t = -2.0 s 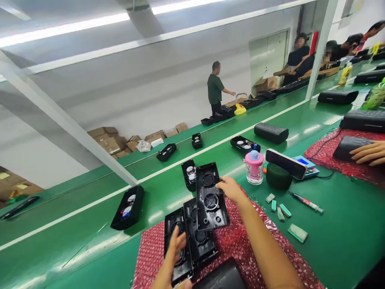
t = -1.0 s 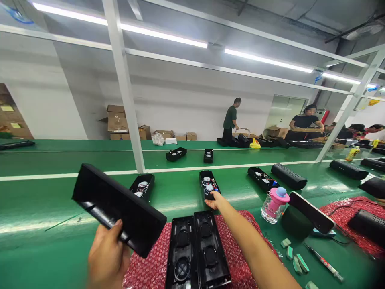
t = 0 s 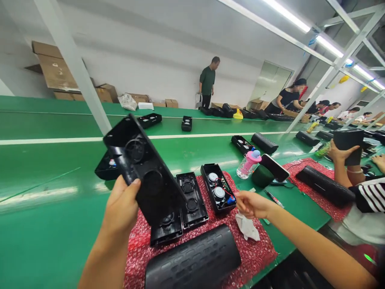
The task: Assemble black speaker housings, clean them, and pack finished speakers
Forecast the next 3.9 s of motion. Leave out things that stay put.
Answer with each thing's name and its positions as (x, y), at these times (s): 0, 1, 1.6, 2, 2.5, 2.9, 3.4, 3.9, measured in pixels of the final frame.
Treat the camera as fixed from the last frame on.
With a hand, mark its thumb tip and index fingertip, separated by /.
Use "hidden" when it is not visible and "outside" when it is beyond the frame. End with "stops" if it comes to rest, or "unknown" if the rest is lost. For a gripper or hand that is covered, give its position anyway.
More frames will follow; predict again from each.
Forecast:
black curved speaker cover: (144, 170) (232, 170) (210, 181) (209, 182) (207, 181) (203, 181) (199, 185) (193, 190)
black speaker housing with drivers: (218, 188) (214, 201) stops
right hand: (234, 193)/(242, 204) (219, 160)/(228, 152) (204, 176)/(217, 161) (203, 177)/(215, 162) (204, 177)/(218, 162) (203, 176)/(216, 162) (205, 176)/(216, 163) (212, 164)/(219, 154)

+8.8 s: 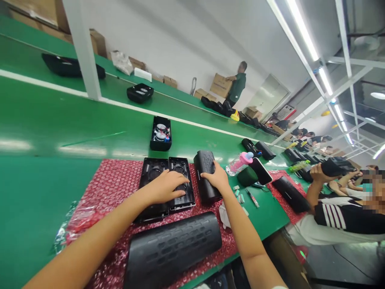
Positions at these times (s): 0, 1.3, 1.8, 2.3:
black curved speaker cover: (208, 173) (210, 174) (210, 175) (217, 175)
assembled black speaker: (174, 249) (174, 249) (180, 242) (191, 254)
left hand: (183, 192)/(189, 184) (179, 190)/(183, 184) (187, 235)/(197, 211) (184, 282)/(187, 227)
right hand: (202, 174)/(214, 161) (206, 168)/(217, 156) (204, 171)/(205, 161) (210, 272)/(196, 229)

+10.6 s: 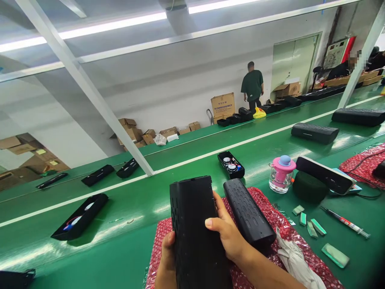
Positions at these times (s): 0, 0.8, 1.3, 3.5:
black curved speaker cover: (248, 209) (248, 209) (248, 209) (214, 196)
assembled black speaker: (197, 237) (178, 180) (185, 182) hidden
left hand: (175, 233)/(187, 224) (165, 211)/(167, 212) (178, 213)/(177, 215) unknown
right hand: (205, 222)/(205, 191) (174, 173)/(175, 176) (184, 177)/(187, 177) (231, 238)/(218, 187)

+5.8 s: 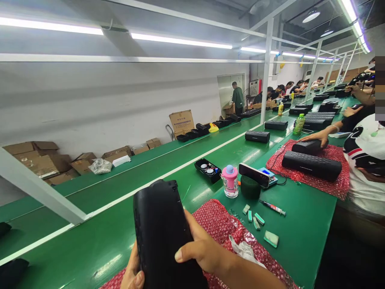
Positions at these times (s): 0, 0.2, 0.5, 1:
black curved speaker cover: (165, 237) (167, 236) (167, 236) (169, 245)

